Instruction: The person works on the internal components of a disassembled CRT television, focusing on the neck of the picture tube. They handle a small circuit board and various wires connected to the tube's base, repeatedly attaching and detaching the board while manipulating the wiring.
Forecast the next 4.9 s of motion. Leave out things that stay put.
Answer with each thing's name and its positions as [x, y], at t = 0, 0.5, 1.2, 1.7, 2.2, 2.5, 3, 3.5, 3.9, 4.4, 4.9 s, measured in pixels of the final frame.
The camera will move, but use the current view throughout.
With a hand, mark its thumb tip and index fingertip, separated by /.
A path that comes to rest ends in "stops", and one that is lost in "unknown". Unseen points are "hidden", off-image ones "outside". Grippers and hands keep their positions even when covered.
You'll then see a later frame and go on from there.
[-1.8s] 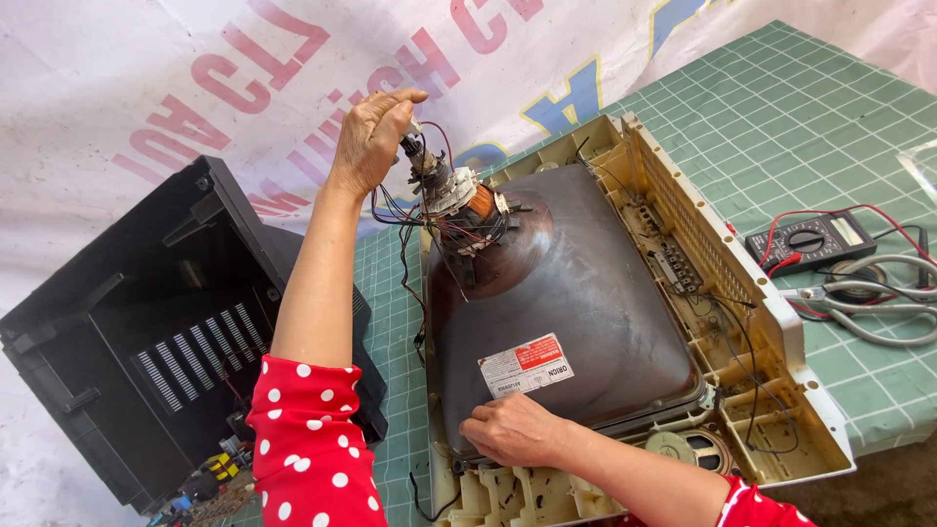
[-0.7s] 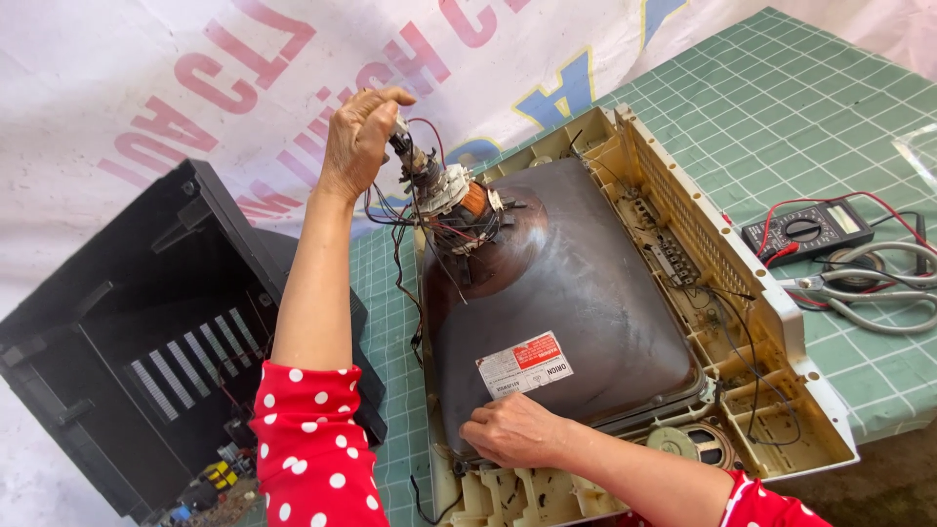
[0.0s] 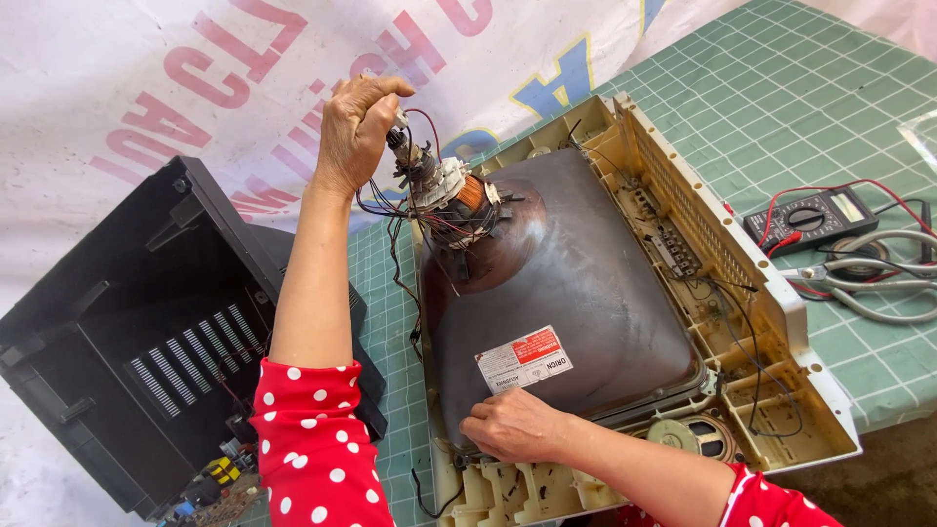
small circuit board with socket and wires: [395, 117] [396, 117] [377, 114] [280, 357] [373, 522] [424, 511] [484, 522] [531, 521] [684, 396] [760, 264] [712, 256]
left hand: [392, 99]/[415, 97] [388, 100]/[412, 97] [390, 106]/[395, 96] [260, 372]/[275, 335] [328, 525]/[356, 476] [370, 509]/[395, 472] [419, 517]/[451, 489] [471, 515]/[507, 491] [475, 524]/[481, 497] [510, 499]/[505, 488] [519, 494]/[507, 480]
right hand: [481, 434]/[486, 432] [481, 435]/[487, 434] [482, 431]/[484, 426] [468, 424]/[468, 424] [482, 435]/[467, 418] [520, 489]/[504, 449] outside/[531, 493] outside/[576, 514] [727, 447]/[727, 444] [789, 302]/[787, 299] [748, 273]/[751, 276]

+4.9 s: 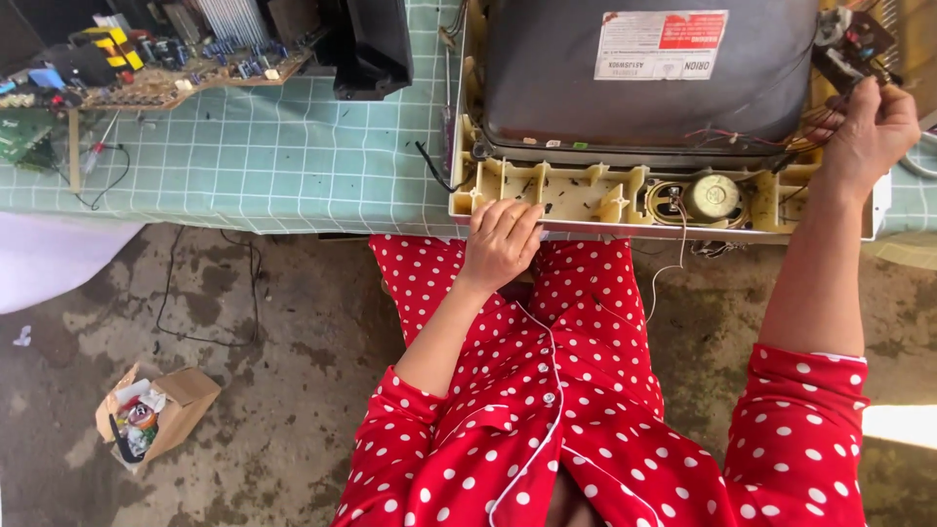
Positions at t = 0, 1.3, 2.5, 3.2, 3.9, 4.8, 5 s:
small circuit board with socket and wires: [852, 48] [915, 31] [555, 262] [555, 280] [557, 273] [548, 257] [553, 261]
left hand: [540, 222]/[538, 203] [545, 227]/[544, 202] [515, 274]/[543, 282] [518, 294]/[533, 275] [525, 289]/[549, 296] [509, 269]/[537, 283] [514, 274]/[533, 275]
right hand: [876, 78]/[871, 85] outside [648, 256]/[651, 240] [579, 294]/[582, 290] [583, 291]/[585, 288] [564, 295]/[561, 282] [563, 295]/[561, 286]

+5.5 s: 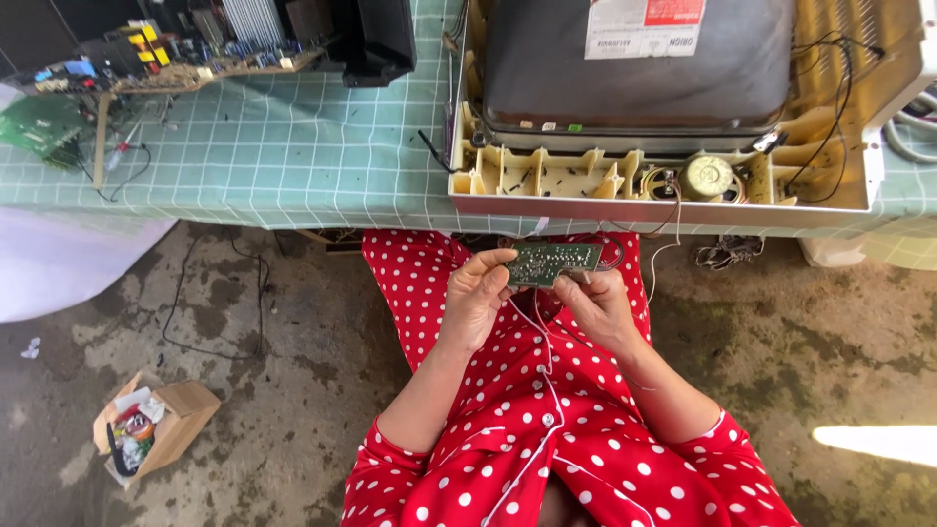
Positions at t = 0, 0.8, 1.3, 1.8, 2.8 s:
small circuit board with socket and wires: [550, 265] [559, 276] [583, 248] [570, 219] [707, 63]
left hand: [504, 269]/[512, 253] [523, 285]/[522, 255] [489, 258]/[484, 229] [520, 228]/[530, 222] [400, 157]/[405, 148]
right hand: [557, 282]/[555, 302] [609, 290]/[576, 299] [623, 276]/[614, 244] [616, 241]/[611, 212] [736, 51]/[697, 45]

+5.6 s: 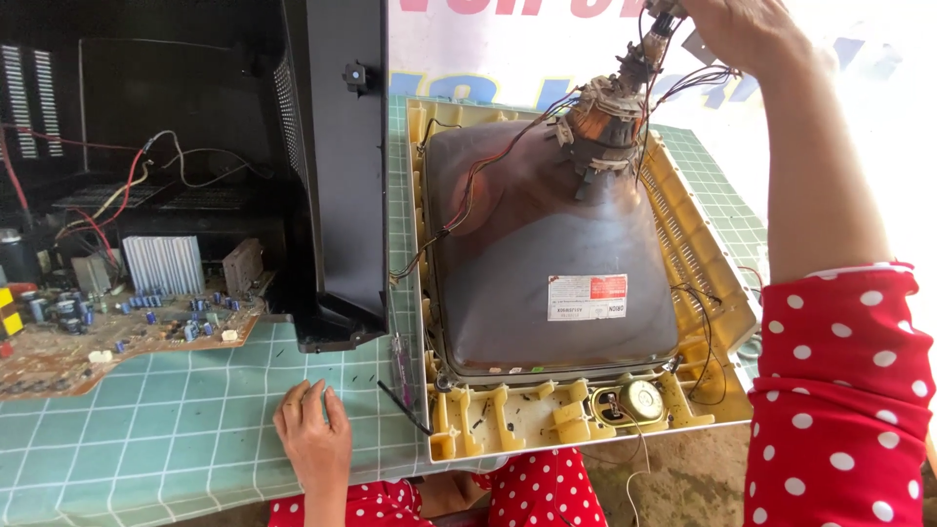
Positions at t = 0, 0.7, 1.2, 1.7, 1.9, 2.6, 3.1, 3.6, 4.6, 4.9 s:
small circuit board with socket and wires: hidden [706, 0] [696, 14] [695, 15] [694, 10] [691, 9] [676, 5] [690, 17] [672, 7] [675, 3]

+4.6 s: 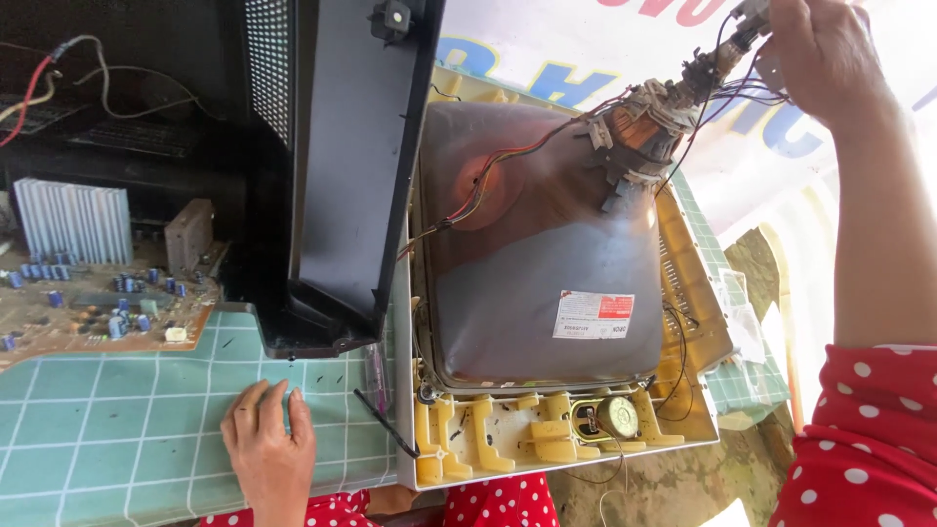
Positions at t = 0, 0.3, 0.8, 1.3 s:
right hand: outside/[774, 23] [790, 18]/outside outside/[778, 22] outside/[781, 47]

